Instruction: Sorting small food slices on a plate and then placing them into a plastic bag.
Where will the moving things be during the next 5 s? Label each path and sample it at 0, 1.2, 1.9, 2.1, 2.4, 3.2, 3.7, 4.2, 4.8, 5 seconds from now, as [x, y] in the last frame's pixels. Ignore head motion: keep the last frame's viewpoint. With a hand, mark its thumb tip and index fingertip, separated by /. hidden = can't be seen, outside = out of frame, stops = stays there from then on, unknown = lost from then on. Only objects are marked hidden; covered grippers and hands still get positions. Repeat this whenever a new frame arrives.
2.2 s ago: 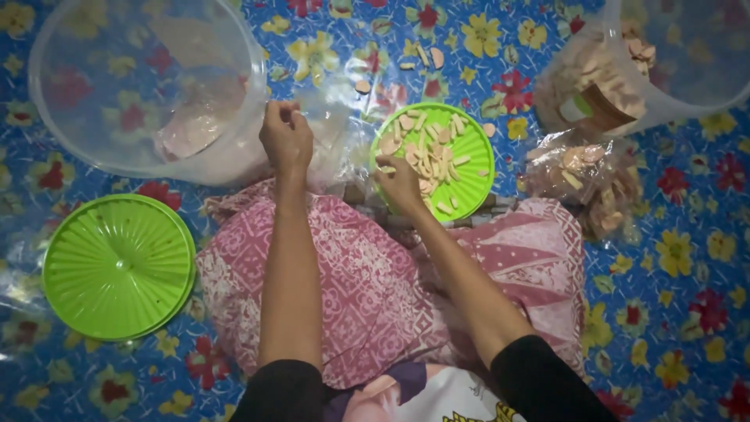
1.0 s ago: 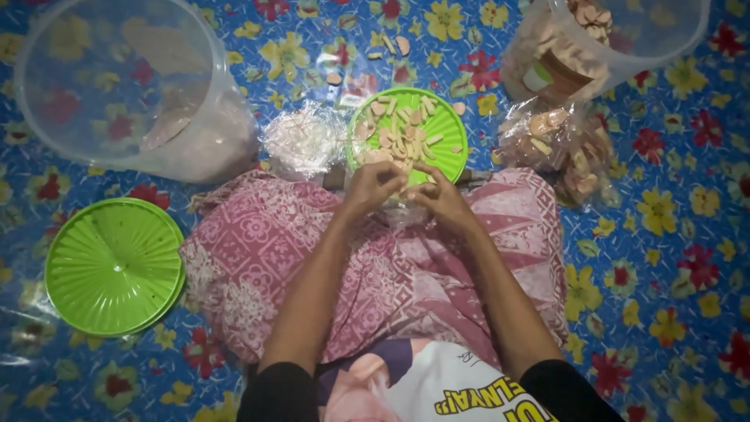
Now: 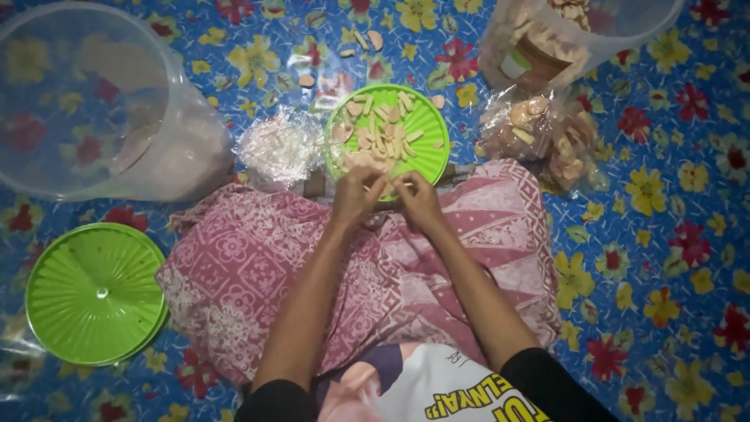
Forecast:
small clear plastic bag: [377, 173] [385, 201] [380, 195] [383, 186] [385, 184] [357, 168] [365, 176] [370, 180] [364, 168] [363, 169]
left hand: [384, 182]/[383, 175] [393, 198]/[391, 199] [386, 189]/[380, 187] [379, 187]/[385, 173] [375, 175]/[383, 164] [367, 174]/[362, 156] [377, 189]/[378, 171] [385, 193]/[387, 175] [380, 180]/[381, 163] [374, 177]/[374, 162]
right hand: [395, 184]/[396, 183] [390, 192]/[393, 186] [404, 201]/[390, 191] [405, 192]/[403, 187] [410, 191]/[402, 182] [387, 194]/[388, 181] [393, 189]/[396, 176] [396, 181]/[403, 173] [411, 176]/[412, 160] [407, 192]/[408, 177]

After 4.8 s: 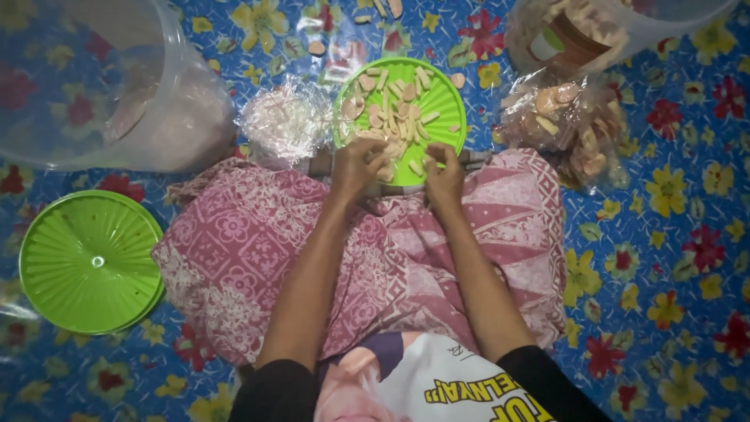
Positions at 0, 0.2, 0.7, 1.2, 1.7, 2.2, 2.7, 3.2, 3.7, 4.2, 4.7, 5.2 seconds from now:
small clear plastic bag: [375, 152] [374, 153] [380, 162] [391, 174] [390, 172] [391, 166] [394, 169] [394, 172] [378, 158] [376, 152] [384, 158] [387, 166]
pale yellow food stick: [416, 168] [416, 169] [407, 166] [401, 170] hidden hidden hidden hidden hidden hidden hidden hidden
left hand: [391, 166]/[393, 149] [384, 163]/[386, 146] [388, 168]/[393, 148] [390, 183]/[396, 163] [395, 186]/[404, 155] [395, 181]/[401, 152] [398, 176]/[405, 144] [404, 188]/[410, 158] [384, 165]/[392, 143] [380, 157]/[381, 133] [387, 163]/[391, 142] [393, 176]/[396, 152]
right hand: [424, 164]/[426, 148] [416, 180]/[418, 164] [404, 175]/[404, 164] [405, 179]/[406, 168] [406, 172]/[419, 156] [408, 168]/[411, 154] [397, 176]/[413, 151] [402, 178]/[418, 152] [417, 165]/[426, 152] [413, 171]/[413, 163] [407, 162]/[409, 157] [399, 178]/[403, 167]

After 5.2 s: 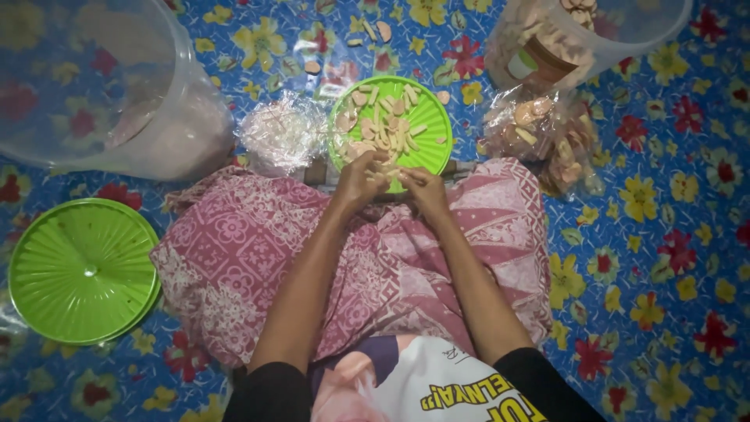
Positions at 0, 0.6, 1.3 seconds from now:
left hand: [390, 181]/[392, 158] [405, 191]/[394, 172] [385, 167]/[379, 174]

